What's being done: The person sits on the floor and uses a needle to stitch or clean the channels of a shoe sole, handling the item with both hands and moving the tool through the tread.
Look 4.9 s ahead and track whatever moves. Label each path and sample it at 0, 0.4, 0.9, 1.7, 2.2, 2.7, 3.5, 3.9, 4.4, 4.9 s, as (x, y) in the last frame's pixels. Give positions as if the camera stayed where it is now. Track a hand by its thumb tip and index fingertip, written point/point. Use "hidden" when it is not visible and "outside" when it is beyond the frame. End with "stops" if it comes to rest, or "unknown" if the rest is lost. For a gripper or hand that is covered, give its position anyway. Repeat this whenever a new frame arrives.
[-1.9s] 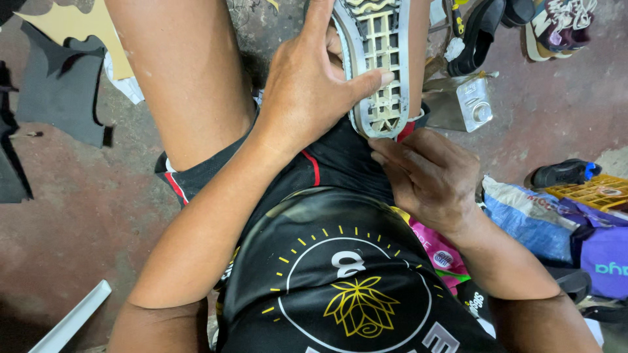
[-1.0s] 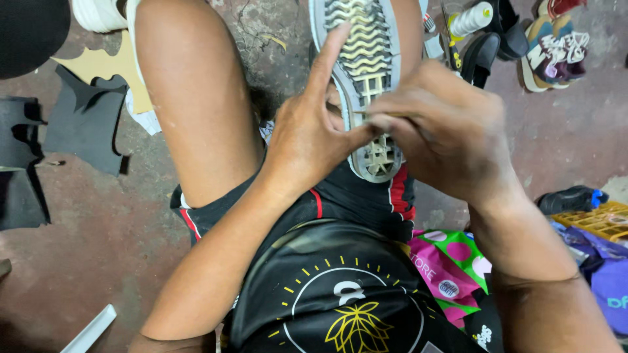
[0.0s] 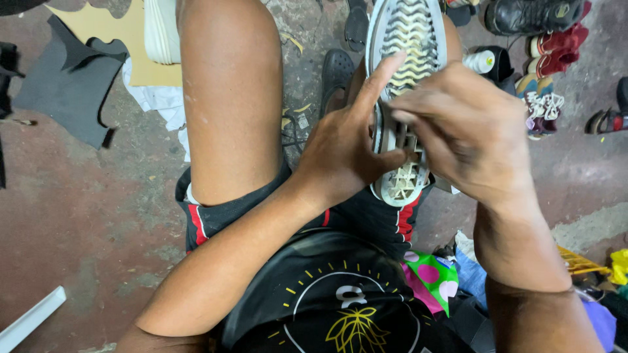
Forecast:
white shoe sole with black tread: (405, 83) (406, 96) (393, 97) (411, 137) (415, 110) (414, 123) (413, 102) (406, 101) (395, 113) (400, 118)
thin wooden stick: (391, 103) (418, 13) (389, 30) (373, 39) hidden hidden outside outside outside hidden
left hand: (399, 159)/(391, 47) (410, 157)/(389, 55) (405, 148)/(379, 59) (410, 159)/(385, 84) (411, 164)/(393, 65) (410, 165)/(392, 84) (406, 166)/(392, 66) (404, 166)/(390, 66) (399, 173)/(375, 77) (409, 180)/(380, 84)
right hand: (405, 110)/(403, 101) (417, 26)/(409, 16) (366, 44)/(369, 36) (371, 66)/(395, 58) unknown

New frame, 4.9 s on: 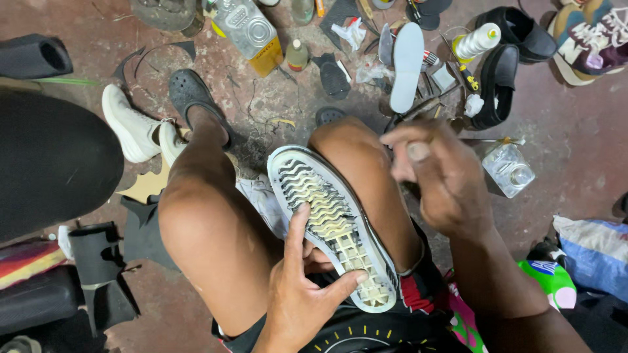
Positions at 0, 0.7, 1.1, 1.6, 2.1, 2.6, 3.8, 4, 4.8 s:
white shoe sole with black tread: (332, 224) (336, 220) (327, 213) (327, 210) (329, 209) (318, 234) (350, 243) (348, 248) (346, 247)
light blue insole: hidden hidden hidden hidden hidden (340, 200) (315, 197) stops
thin wooden stick: hidden hidden hidden hidden hidden (395, 193) (419, 191) (361, 220) (356, 197)
left hand: (361, 276)/(301, 204) (359, 278)/(278, 199) (353, 272)/(272, 198) (350, 254)/(288, 197) (308, 202)/(308, 196) (299, 225)/(300, 190) (336, 232)/(322, 228) stops
right hand: (417, 144)/(396, 144) (352, 182)/(352, 159) (345, 179)/(343, 155) (346, 177)/(345, 155) (349, 176)/(343, 152) (381, 206)/(359, 190) (428, 176)/(394, 184) (347, 221)/(347, 217) (313, 210)/(318, 215)

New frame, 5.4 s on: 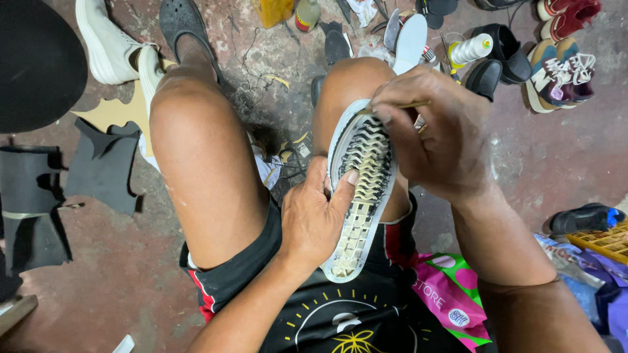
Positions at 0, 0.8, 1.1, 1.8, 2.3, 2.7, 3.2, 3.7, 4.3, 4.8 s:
white shoe sole with black tread: (362, 191) (360, 191) (358, 191) (352, 193) (351, 191) (350, 191) (352, 192) (350, 191) (345, 187) (341, 176)
light blue insole: (339, 129) (338, 129) (337, 128) (349, 110) (344, 110) (342, 110) (346, 109) (351, 107) (353, 105) hidden
thin wooden stick: (402, 106) hidden hidden (418, 108) (392, 114) hidden hidden hidden hidden (411, 168)
left hand: (352, 174)/(335, 175) (351, 174)/(335, 174) (350, 174)/(335, 176) (344, 176)/(333, 176) (343, 176)/(335, 178) (342, 175)/(335, 176) (343, 175)/(335, 178) (343, 176)/(337, 174) (337, 172)/(336, 169) (331, 163)/(335, 156)
right hand: (378, 106)/(383, 102) (381, 118)/(382, 109) (379, 122)/(382, 111) (417, 122)/(437, 122) (402, 143)/(407, 125) (399, 132)/(404, 121) (414, 157)/(408, 139) (410, 191)/(406, 168) (397, 237)/(393, 222) (417, 183)/(428, 181)

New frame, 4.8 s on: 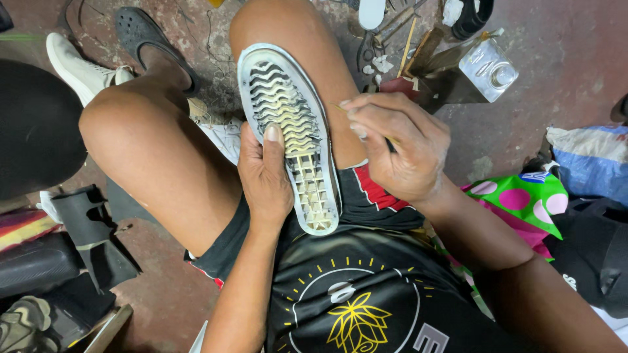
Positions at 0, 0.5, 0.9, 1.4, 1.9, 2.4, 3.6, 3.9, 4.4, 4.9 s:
white shoe sole with black tread: (293, 137) (291, 132) (290, 128) (287, 129) (288, 127) (269, 133) (222, 137) (212, 152) (211, 157) (208, 163)
light blue insole: hidden hidden hidden hidden hidden (298, 104) (269, 92) (255, 96) (263, 95) (261, 96)
thin wooden stick: (339, 105) (333, 133) (334, 140) (336, 149) (340, 163) hidden hidden hidden hidden hidden
left hand: (274, 128)/(283, 119) (270, 123)/(280, 115) (270, 118)/(278, 109) (266, 119)/(277, 109) (265, 117)/(275, 111) (233, 116)/(262, 95) (226, 125)/(180, 86) (180, 150)/(210, 123) (176, 175)/(223, 137) (172, 168)/(214, 158)
right hand: (354, 118)/(358, 112) (348, 149)/(344, 141) (353, 171)/(346, 166) (342, 170)/(339, 164) (352, 190)/(343, 183) (376, 163)/(355, 167) (323, 127)/(283, 124) (316, 124)/(266, 130) (325, 122)/(265, 130) (318, 113)/(272, 118)

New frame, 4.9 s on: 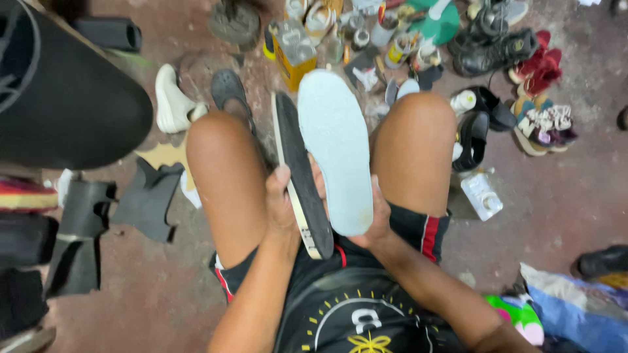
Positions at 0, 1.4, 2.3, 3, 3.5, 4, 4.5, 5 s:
white shoe sole with black tread: (302, 176) (300, 180) (295, 188) (277, 171) (296, 221) (274, 189) (231, 137) (238, 139)
light blue insole: (339, 152) (339, 150) (344, 150) (368, 147) (434, 127) (531, 85) (413, 126) (398, 123)
left hand: (282, 169)/(302, 176) (280, 180)/(310, 181) (269, 186)/(311, 184) (254, 164)/(284, 133) (275, 205)/(304, 174) (250, 179)/(279, 149) (197, 136)/(242, 107) (210, 132)/(244, 119)
right hand: (377, 177)/(338, 170) (381, 181)/(335, 174) (377, 187)/(327, 189) (389, 171)/(340, 171) (435, 161)/(383, 154) (507, 140)/(457, 123) (413, 151)/(386, 148) (398, 146)/(371, 153)

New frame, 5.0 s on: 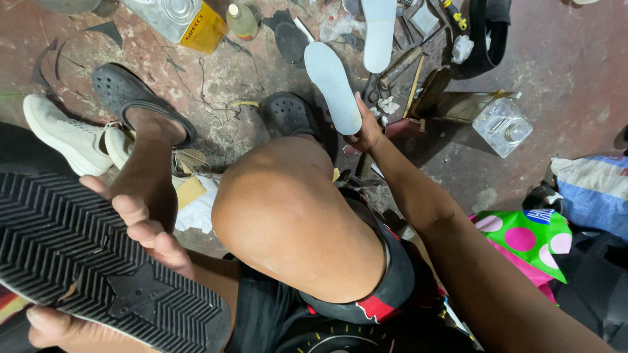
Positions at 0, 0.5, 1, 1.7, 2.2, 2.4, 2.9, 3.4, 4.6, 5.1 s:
white shoe sole with black tread: (98, 270) (92, 261) (93, 257) (105, 328) (77, 348) (87, 338) (137, 287) (146, 267) (202, 140) (217, 131)
light blue insole: (334, 88) (340, 83) (313, 95) stops
left hand: (33, 317)/(100, 220) (29, 314)/(98, 217) (29, 305)/(90, 193) outside/(41, 263) outside/(39, 285) outside/(57, 275) (61, 326)/(80, 269) (94, 283)/(109, 257) (176, 135)/(183, 137) (199, 126)/(202, 128)
right hand: (357, 84)/(327, 105) (365, 101)/(337, 119) (379, 140)/(365, 144) outside/(221, 298) outside/(223, 302) outside/(220, 313) (268, 336)/(217, 315) (255, 295)/(222, 306) (469, 184)/(417, 187) (354, 139)/(343, 148)

